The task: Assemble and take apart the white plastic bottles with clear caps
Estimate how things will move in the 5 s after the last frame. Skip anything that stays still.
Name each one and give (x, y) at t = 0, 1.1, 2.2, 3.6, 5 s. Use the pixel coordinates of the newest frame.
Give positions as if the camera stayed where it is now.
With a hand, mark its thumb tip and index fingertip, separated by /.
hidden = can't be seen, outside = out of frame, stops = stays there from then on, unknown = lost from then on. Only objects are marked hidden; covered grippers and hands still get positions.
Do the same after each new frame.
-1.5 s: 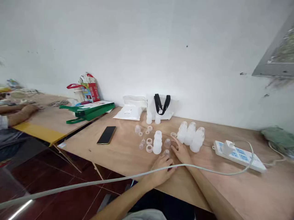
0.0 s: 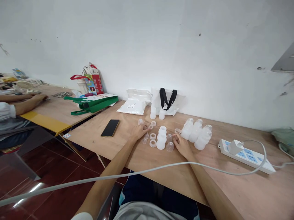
left hand: (150, 128)/(147, 127) (150, 129)/(151, 123) (152, 128)/(151, 124) (148, 126)/(152, 124) (145, 129)/(149, 124)

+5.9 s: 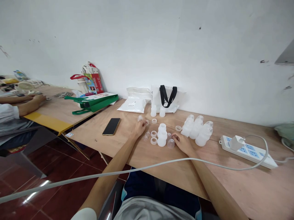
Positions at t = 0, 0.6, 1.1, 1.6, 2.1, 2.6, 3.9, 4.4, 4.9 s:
white plastic screw ring: (154, 141) (154, 141) (154, 141) (154, 141) (154, 141) (154, 141) (154, 139) (157, 154) (160, 143)
clear silicone nipple: (146, 138) (146, 138) (146, 134) (146, 135) hidden hidden (145, 136) (150, 139) (156, 144)
white plastic bottle: (162, 141) (162, 141) (162, 141) (162, 141) (162, 141) (164, 138) (166, 136) stops
clear dome cap: (171, 144) (171, 144) (174, 139) (175, 139) hidden hidden (175, 139) stops
left hand: (145, 124)/(148, 124) (147, 129)/(149, 128) (153, 136)/(152, 132) (152, 136)/(150, 130) (153, 130)/(155, 124) (160, 130)/(165, 124) (151, 136)/(147, 137) (157, 141)/(155, 139) (160, 148)/(158, 144)
right hand: (174, 137)/(171, 138) (175, 134)/(172, 130) (170, 137)/(168, 133) (175, 134)/(172, 129) (163, 142)/(162, 133) (164, 139)/(164, 131) (156, 145)/(151, 143) (158, 156)/(154, 156) (161, 148)/(162, 140)

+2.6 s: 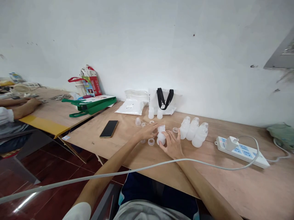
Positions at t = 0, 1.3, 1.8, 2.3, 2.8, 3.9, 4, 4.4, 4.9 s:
white plastic screw ring: (151, 142) (152, 141) (154, 156) (157, 145) (162, 144) (158, 147) stops
clear silicone nipple: hidden (142, 138) (147, 141) (153, 146) (156, 145) (157, 148) stops
left hand: (157, 132)/(162, 126) (148, 138)/(145, 139) (154, 143)/(153, 141) (157, 150)/(155, 146) (159, 147)/(159, 140) (158, 145)/(156, 151) (157, 144)/(154, 152) (158, 148)/(152, 153) (156, 150)/(153, 153)
right hand: (161, 141)/(161, 133) (153, 147)/(148, 145) (155, 158)/(152, 158) (157, 150)/(159, 142) (161, 147)/(164, 141) (159, 147)/(157, 143) (158, 147)/(157, 144) (158, 148)/(156, 146) (157, 149)/(157, 149)

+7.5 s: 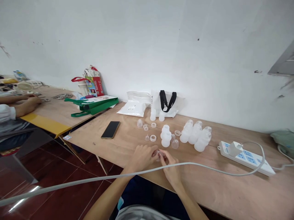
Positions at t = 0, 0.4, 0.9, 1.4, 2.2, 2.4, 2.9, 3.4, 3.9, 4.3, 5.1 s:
white plastic screw ring: (159, 155) (160, 155) (151, 146) (159, 153) (158, 149) (157, 148) (160, 147) stops
white plastic screw ring: (153, 138) (153, 138) (153, 138) (153, 138) (153, 138) (153, 138) (153, 138) (154, 142) (150, 142) (155, 156) (156, 153)
clear silicone nipple: (159, 156) (159, 155) (151, 147) (159, 153) (158, 150) (157, 148) (160, 148) stops
clear silicone nipple: (147, 138) (147, 138) (147, 138) (147, 138) (147, 138) (147, 138) (147, 140) (147, 143) (147, 145) (149, 155) (150, 153)
left hand: (158, 154)/(153, 156) (158, 154)/(154, 156) (150, 145)/(147, 145) (155, 155)/(155, 152) (156, 160)/(157, 160) (155, 162)/(155, 161) (150, 144)/(153, 136) (150, 144)/(153, 141) (150, 148)/(148, 149) (152, 163)/(155, 156) (151, 161)/(151, 156)
right hand: (161, 154)/(157, 152) (160, 154)/(158, 153) (159, 156)/(156, 148) (161, 155)/(157, 149) (162, 157)/(159, 158) (161, 158)/(159, 158) (160, 159)/(158, 160) (160, 159)/(158, 160) (159, 157)/(158, 147) (155, 158)/(154, 157) (156, 158)/(156, 151)

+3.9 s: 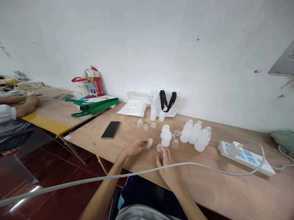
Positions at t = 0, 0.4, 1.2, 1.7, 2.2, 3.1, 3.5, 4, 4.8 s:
white plastic screw ring: (150, 142) (155, 155) (156, 153) (157, 152) (155, 152) (159, 154) (161, 153) stops
clear silicone nipple: (147, 145) (149, 155) (150, 153) (149, 149) (151, 150) (157, 156) (160, 154) (162, 152) (162, 152)
left hand: (151, 148)/(148, 149) (152, 163)/(155, 156) (151, 161)/(151, 156) (157, 156)/(154, 149) (158, 153)/(157, 150) (160, 157)/(157, 158) (162, 153)/(158, 156) stops
right hand: (160, 157)/(158, 147) (155, 158)/(154, 157) (156, 158)/(156, 151) (157, 157)/(156, 149) (156, 157)/(155, 148) (158, 156)/(156, 149) (161, 153)/(158, 149) stops

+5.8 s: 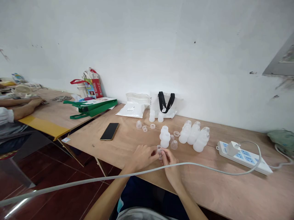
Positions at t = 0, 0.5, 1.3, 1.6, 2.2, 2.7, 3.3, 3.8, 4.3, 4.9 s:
left hand: (160, 153)/(154, 157) (158, 154)/(152, 159) (157, 157)/(153, 160) (158, 156)/(153, 159) (160, 154)/(159, 158) (162, 154)/(159, 157) (162, 154)/(160, 157) (162, 152)/(161, 156) (163, 153)/(159, 159) (160, 155)/(156, 159)
right hand: (162, 152)/(159, 151) (161, 153)/(158, 153) (158, 157)/(157, 158) (157, 156)/(157, 155) (159, 153)/(160, 151) (160, 153)/(161, 151) (161, 153)/(162, 152) (162, 152)/(162, 151) (163, 151)/(163, 154) (160, 154)/(162, 157)

